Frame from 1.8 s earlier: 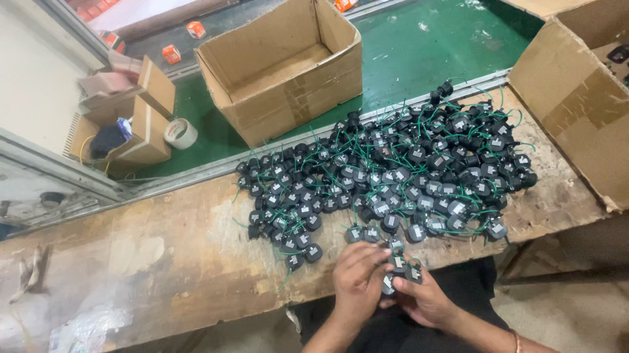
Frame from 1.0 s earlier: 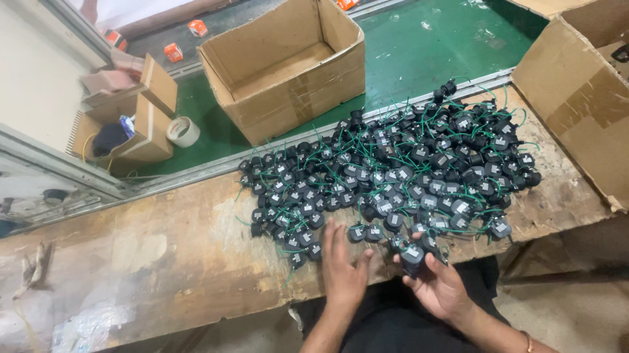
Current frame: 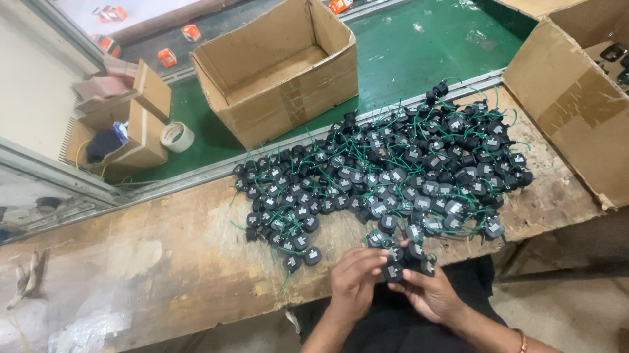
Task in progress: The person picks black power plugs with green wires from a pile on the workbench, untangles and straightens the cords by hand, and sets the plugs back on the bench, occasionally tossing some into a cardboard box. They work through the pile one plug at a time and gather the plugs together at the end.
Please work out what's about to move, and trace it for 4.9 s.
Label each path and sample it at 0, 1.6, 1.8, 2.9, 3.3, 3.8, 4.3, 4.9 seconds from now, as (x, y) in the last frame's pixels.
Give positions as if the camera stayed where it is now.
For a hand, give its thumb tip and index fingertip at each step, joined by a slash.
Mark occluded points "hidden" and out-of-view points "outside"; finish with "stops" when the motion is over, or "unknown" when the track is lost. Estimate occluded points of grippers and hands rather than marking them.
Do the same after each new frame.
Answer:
black plug with green wire: (376, 238) (376, 238) (375, 243) (381, 285) (389, 287) (389, 293) (380, 300) (353, 273)
black plug with green wire: (292, 263) (292, 263) (292, 263) (292, 263) (292, 263) (292, 263) (292, 263) (324, 249)
left hand: (381, 264)/(381, 260) (381, 253)/(374, 223) (386, 261)/(384, 233) (381, 256)/(382, 232) (389, 269)/(398, 266) (387, 280)/(383, 279) (299, 273)/(286, 261) (316, 269)/(328, 248)

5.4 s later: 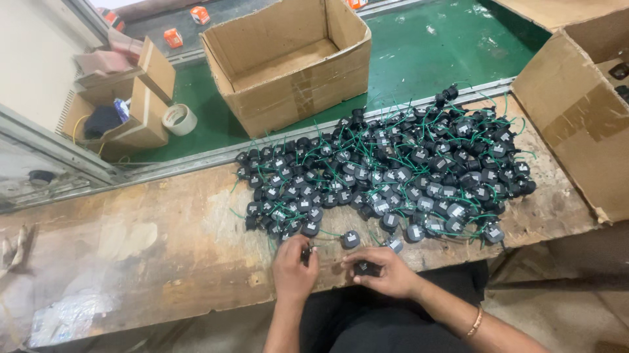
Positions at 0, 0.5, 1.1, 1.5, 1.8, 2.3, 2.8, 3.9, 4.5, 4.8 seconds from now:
black plug with green wire: (307, 254) (329, 270) (366, 295) (363, 287) (367, 277) (389, 279) (395, 275) hidden hidden hidden
black plug with green wire: (350, 239) (350, 239) (350, 239) (350, 239) (350, 239) (372, 247) (365, 247) (388, 297) (395, 303) (400, 287)
black plug with green wire: (311, 227) (311, 227) (311, 227) (311, 227) (311, 227) (311, 227) (311, 227) (311, 227) (320, 247) (383, 274)
left hand: (314, 250)/(306, 242) (380, 273)/(376, 263) (367, 281)/(367, 275) (364, 280)/(351, 275) (332, 242)/(324, 229) (348, 251)/(354, 236) (367, 246)/(362, 234) (384, 287)/(370, 282) (329, 246)/(318, 241) (364, 272)/(360, 261)
right hand: (355, 280)/(345, 259) (357, 292)/(346, 271) (360, 300)/(355, 283) (357, 299)/(348, 280) (361, 295)/(350, 281) (383, 291)/(367, 262) (383, 281)/(374, 275) (375, 311)/(377, 294) (373, 318)/(386, 303) (375, 300)/(373, 262)

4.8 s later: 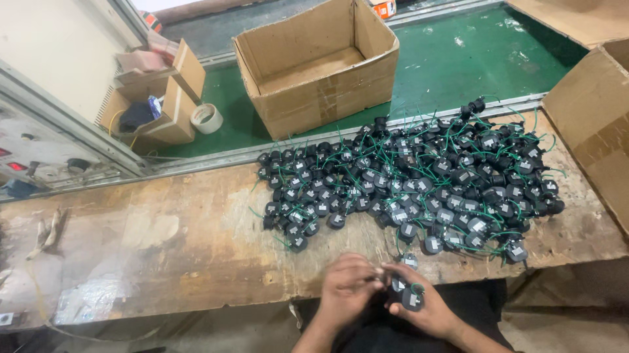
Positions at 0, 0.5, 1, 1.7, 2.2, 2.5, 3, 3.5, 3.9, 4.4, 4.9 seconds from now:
black plug with green wire: (409, 261) (409, 261) (409, 261) (406, 256) (384, 261) (393, 274) (390, 283) (406, 274) (398, 284) (396, 289) (404, 277)
black plug with green wire: (413, 299) (415, 301) (420, 306) (437, 297) (441, 294) (442, 285) (436, 277) (434, 276) (431, 284) (433, 289) (438, 280)
black plug with green wire: (397, 284) (394, 295) (398, 299) (416, 292) (422, 289) (425, 277) (419, 265) (419, 262) (414, 274) (415, 281) (423, 269)
black plug with green wire: (298, 243) (298, 243) (298, 243) (298, 243) (298, 243) (298, 243) (298, 243) (298, 243) (298, 243) (298, 243) (333, 250)
left hand: (376, 281)/(374, 270) (383, 287)/(385, 270) (374, 270)/(366, 251) (409, 263)/(405, 243) (364, 244)/(362, 235) (391, 266)/(395, 248) (382, 303)/(392, 271) (371, 274)/(377, 264) (379, 275)/(383, 269) (347, 259)/(337, 260) (339, 250)/(329, 237)
right hand: (386, 310)/(386, 271) (389, 313)/(386, 290) (392, 317)/(388, 293) (413, 308)/(404, 284) (420, 306)/(406, 284) (424, 290)/(412, 269) (411, 273)/(406, 253) (419, 276)/(408, 252) (407, 285)/(402, 262) (406, 295)/(404, 271) (420, 278)/(413, 255)

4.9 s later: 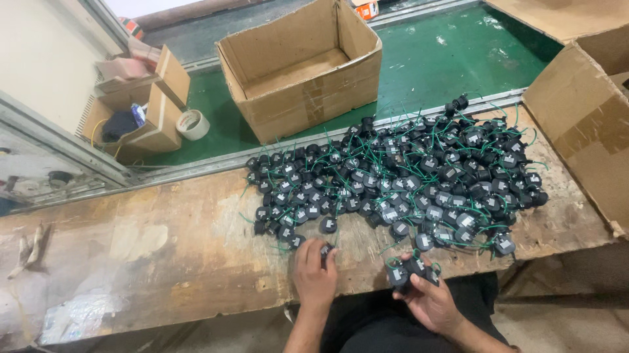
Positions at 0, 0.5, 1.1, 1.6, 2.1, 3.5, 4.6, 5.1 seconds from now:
black plug with green wire: (397, 276) (388, 258) hidden hidden hidden hidden hidden hidden
black plug with green wire: (431, 276) (422, 274) (421, 284) (426, 280) (429, 281) (418, 283) (423, 281) hidden
black plug with green wire: (325, 252) (370, 290) (389, 275) (394, 286) (396, 289) (386, 291) hidden hidden
black plug with green wire: (328, 225) (328, 225) (328, 225) (328, 225) (328, 225) (345, 276) (386, 279) hidden
left hand: (333, 251)/(322, 239) (367, 279)/(367, 270) (389, 285)/(376, 279) (374, 280)/(373, 269) (391, 295)/(383, 284) (363, 276)/(354, 267) (384, 272)/(374, 265) (302, 261)/(294, 259)
right hand: (414, 275)/(406, 253) (403, 278)/(398, 249) (395, 289)/(397, 259) (404, 283)/(400, 253) (404, 286)/(401, 257) (402, 285)/(392, 247) (404, 287)/(397, 247) unknown

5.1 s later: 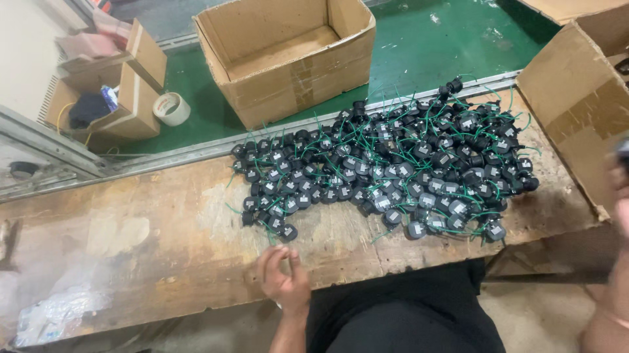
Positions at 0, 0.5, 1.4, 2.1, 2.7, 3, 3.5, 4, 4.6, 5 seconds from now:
black plug with green wire: (287, 232) (289, 233) (354, 263) (353, 265) (353, 267) (352, 266) (352, 258) hidden hidden hidden
black plug with green wire: hidden hidden (262, 219) (262, 219) (261, 221) (249, 228) (261, 241) (348, 257) (356, 252) (355, 251)
black plug with green wire: hidden hidden (280, 223) (280, 223) (280, 223) (280, 223) (280, 223) (280, 223) (283, 224) (297, 245)
left hand: (293, 250)/(285, 249) (293, 235)/(275, 226) (346, 254)/(353, 247) (247, 242)/(243, 232) (268, 232)/(263, 219) (252, 234)/(247, 224) (258, 237)/(259, 229) (336, 260)/(341, 251) (302, 231)/(289, 220) (297, 242)/(293, 232)

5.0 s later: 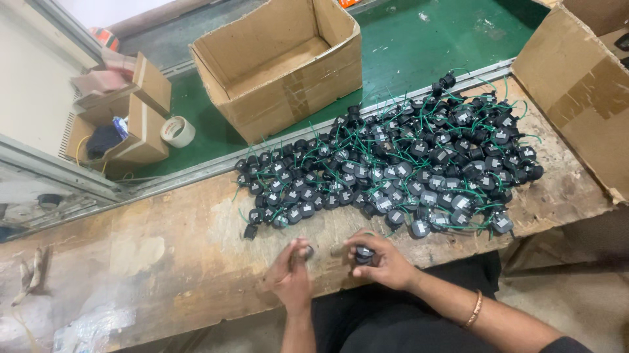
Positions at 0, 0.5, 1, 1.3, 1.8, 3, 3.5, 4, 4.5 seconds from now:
black plug with green wire: (306, 252) (354, 265) (368, 274) (377, 261) (382, 249) (388, 241) (378, 247) (381, 242) (385, 244)
black plug with green wire: (251, 231) (251, 231) (250, 232) (268, 246) (356, 252) (367, 245) (362, 242) (365, 234) (368, 238)
black plug with green wire: (255, 216) (255, 216) (255, 216) (255, 216) (255, 216) (261, 216) (274, 229) (270, 245) (354, 253)
left hand: (306, 249)/(301, 240) (348, 266)/(338, 263) (258, 232)/(233, 221) (276, 246)/(270, 237) (353, 258)/(349, 235) (268, 220)/(258, 215) (283, 226)/(275, 215) (269, 245)/(266, 240) (341, 253)/(336, 249)
right hand: (352, 275)/(344, 249) (350, 278)/(345, 259) (351, 289)/(362, 272) (352, 279)/(365, 263) (358, 259)/(354, 243) (377, 246)/(358, 233) (359, 258)/(349, 236) (363, 249)/(352, 228) (363, 255)/(355, 234)

